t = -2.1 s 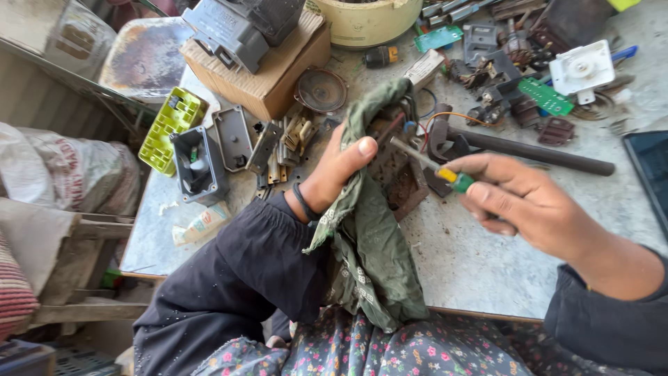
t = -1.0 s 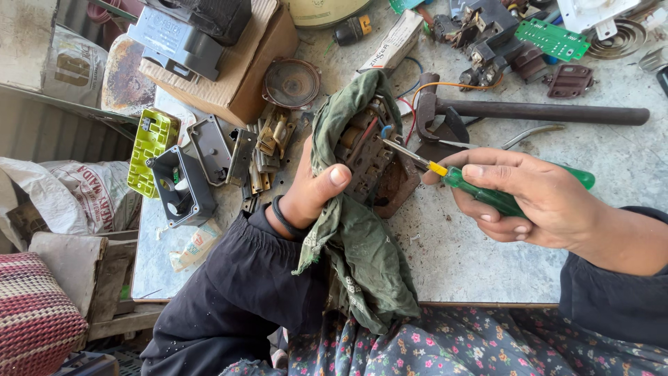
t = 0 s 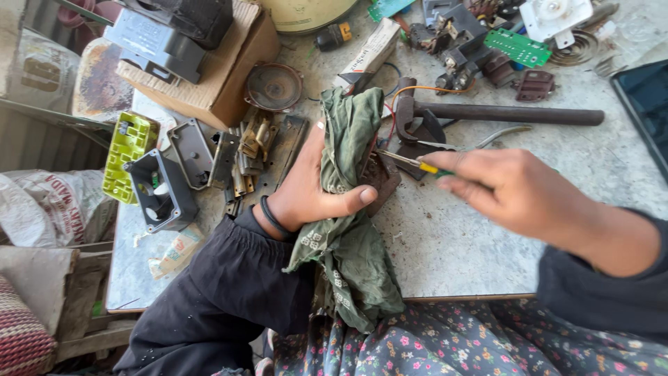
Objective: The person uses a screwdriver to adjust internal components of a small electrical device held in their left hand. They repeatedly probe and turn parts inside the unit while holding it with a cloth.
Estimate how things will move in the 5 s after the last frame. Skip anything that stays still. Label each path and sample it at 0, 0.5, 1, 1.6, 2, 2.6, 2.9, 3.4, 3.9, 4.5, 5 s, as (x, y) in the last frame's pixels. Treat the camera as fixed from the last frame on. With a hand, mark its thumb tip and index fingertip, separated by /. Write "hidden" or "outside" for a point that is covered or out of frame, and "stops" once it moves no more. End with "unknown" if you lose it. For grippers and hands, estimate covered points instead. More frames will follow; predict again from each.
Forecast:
green screwdriver with yellow collar: (430, 168) (428, 169) (429, 151) (429, 156) (426, 155) (425, 152) (429, 156) (428, 153) (431, 159) (435, 154) (418, 179)
small brown electrical device with terminals: (367, 159) (371, 156) (367, 151) (365, 154) (363, 150) (359, 144) (361, 146) (360, 147) (361, 145) (360, 140) hidden
left hand: (371, 195)/(356, 116) (377, 192)/(363, 106) (376, 186)/(358, 113) (371, 189)/(355, 113) (368, 188)/(352, 117) (365, 186)/(349, 117) (366, 186)/(350, 118) (364, 186)/(349, 118) (365, 182)/(346, 118) (357, 176)/(347, 111) unknown
right hand: (443, 193)/(422, 159) (439, 184)/(423, 150) (443, 169)/(437, 146) (443, 173)/(448, 149) (442, 174)/(440, 147) (450, 173)/(438, 146) (446, 172)/(435, 144) (452, 170)/(438, 147) (446, 179)/(437, 147) (441, 177)/(442, 147) (429, 203)/(412, 167)

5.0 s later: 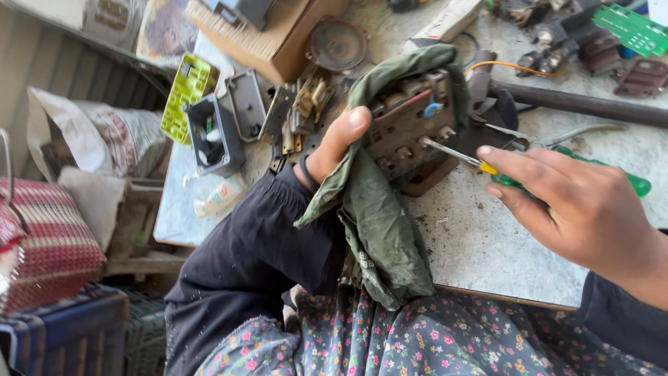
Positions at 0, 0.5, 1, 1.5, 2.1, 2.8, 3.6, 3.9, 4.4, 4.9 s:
green screwdriver with yellow collar: (488, 168) (500, 163) (498, 154) (496, 153) (511, 153) (506, 147) (490, 138) (510, 149) (474, 135) (543, 138)
small brown electrical device with terminals: hidden hidden hidden (417, 120) (423, 136) (431, 142) (433, 140) (431, 139) (432, 145) (419, 146)
green cloth: hidden hidden hidden (380, 187) (403, 198) (395, 209) (405, 204) (401, 200) (404, 208) (399, 209)
right hand: (494, 196)/(486, 153) (498, 185)/(495, 145) (506, 182)/(504, 144) (525, 165)/(485, 153) (547, 155)/(490, 164) (514, 170)/(511, 138) (515, 177)/(506, 123) (518, 173)/(480, 147) (518, 165)/(485, 120) (569, 172)/(520, 126)

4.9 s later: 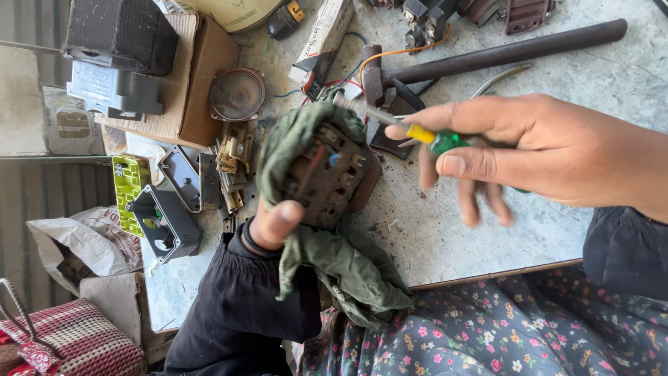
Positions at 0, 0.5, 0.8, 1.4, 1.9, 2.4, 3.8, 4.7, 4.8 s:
green screwdriver with yellow collar: (422, 134) (412, 168) (408, 167) (412, 171) (419, 152) (398, 207) (394, 229) (389, 223) (381, 217)
small brown electrical device with terminals: (324, 178) (321, 181) (321, 181) (338, 187) (329, 181) (307, 159) (330, 170) stops
green cloth: (326, 245) (322, 248) (322, 248) (342, 244) (325, 247) (304, 241) (330, 241) (340, 242) (337, 239)
left hand: (296, 210)/(316, 126) (282, 214)/(306, 144) (284, 212)/(312, 141) (331, 239)/(330, 156) (290, 211)/(322, 126) (245, 187)/(284, 114) (303, 247)/(310, 136) (337, 233)/(322, 145) (316, 229)/(329, 147)
right hand: (451, 163)/(402, 125) (425, 174)/(401, 181) (430, 165)/(403, 191) (427, 198)/(410, 164) (425, 185)/(417, 143) (408, 231)/(382, 198) (415, 227)/(390, 241) (443, 238)/(379, 207) (447, 237)/(378, 202)

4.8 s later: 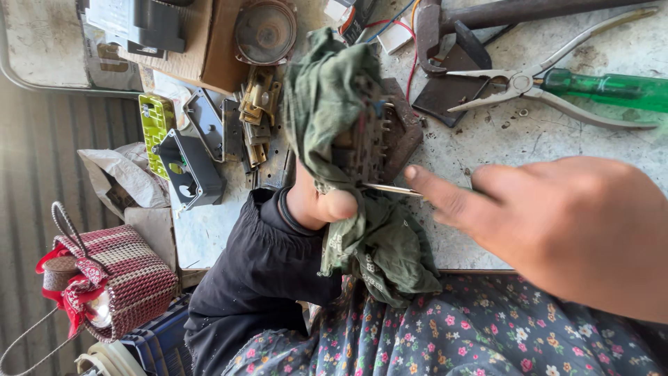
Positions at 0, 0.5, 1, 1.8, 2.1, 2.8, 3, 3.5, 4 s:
green screwdriver with yellow collar: (420, 193) (433, 207) (440, 208) (449, 189) (441, 187) (441, 172) (442, 168) (426, 184) (431, 173)
small brown electrical device with terminals: (363, 138) (360, 140) (362, 142) (358, 139) (359, 136) (359, 118) (355, 124) (352, 135) (349, 136)
left hand: (341, 204)/(364, 101) (326, 205)/(352, 107) (324, 214)/(345, 114) (322, 215)/(346, 105) (328, 214)/(345, 103) (333, 177)/(336, 82) (337, 177)/(337, 80) stops
right hand: (498, 225)/(418, 176) (496, 240)/(429, 204) (456, 233)/(411, 196) (506, 224)/(434, 183) (463, 214)/(482, 167) (472, 201)/(486, 172) (485, 186)/(458, 145) (482, 207)/(438, 174) (455, 199)/(455, 157)

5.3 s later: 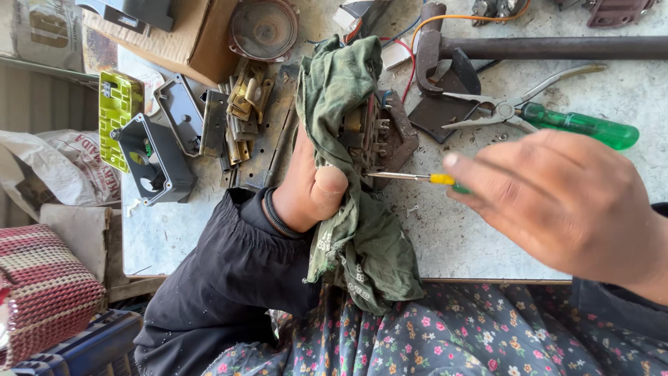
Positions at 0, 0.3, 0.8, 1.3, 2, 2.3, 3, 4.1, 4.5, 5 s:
green screwdriver with yellow collar: (443, 180) (443, 178) (440, 178) (442, 178) (440, 181) (437, 179) (448, 178) (488, 93) (446, 158) (431, 178)
small brown electrical device with terminals: (363, 136) (362, 135) (365, 132) (362, 129) (364, 132) (367, 132) (374, 131) (370, 100) (343, 94) (357, 104)
green cloth: (353, 207) (353, 207) (358, 206) (356, 205) (357, 206) (355, 197) (351, 177) (354, 182) (326, 197) (339, 199)
right hand: (470, 200)/(454, 162) (461, 198)/(461, 154) (461, 203)/(462, 155) (471, 198)/(462, 153) (477, 196)/(448, 173) (469, 199)/(443, 172) (475, 200)/(456, 163) (496, 127)/(496, 77) (473, 190)/(456, 145) (467, 198)/(430, 164)

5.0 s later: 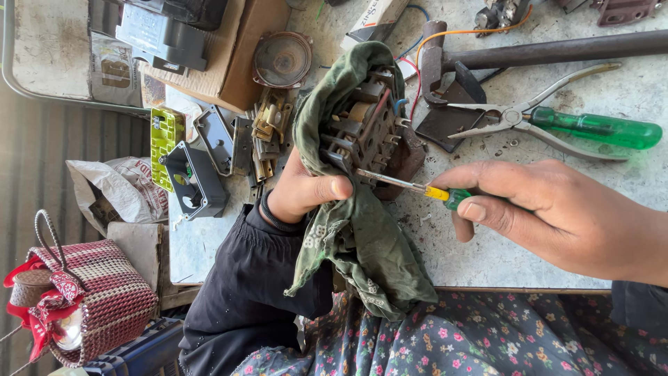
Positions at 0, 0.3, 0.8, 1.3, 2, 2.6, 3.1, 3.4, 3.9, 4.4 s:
green screwdriver with yellow collar: (437, 193) (435, 197) (436, 203) (444, 180) (453, 181) (455, 175) (458, 176) (445, 169) (461, 166) (460, 166)
green cloth: (350, 214) (352, 214) (355, 216) (357, 215) (358, 216) (359, 217) (361, 218) (357, 212) (370, 204) (377, 205)
left hand: (343, 190)/(352, 99) (348, 195)/(353, 99) (354, 198)/(349, 103) (364, 202)/(356, 110) (372, 202)/(350, 105) (375, 201)/(352, 106) (381, 199)/(357, 111) (373, 189)/(361, 112) (373, 187)/(345, 99) (377, 186)/(347, 86)
right hand: (472, 212)/(436, 180) (467, 207)/(423, 192) (473, 205)/(430, 204) (479, 210)/(456, 171) (470, 208)/(468, 156) (473, 197)/(482, 157) (470, 200)/(474, 157) (484, 192)/(468, 165) (481, 189)/(485, 151) (486, 194)/(485, 149)

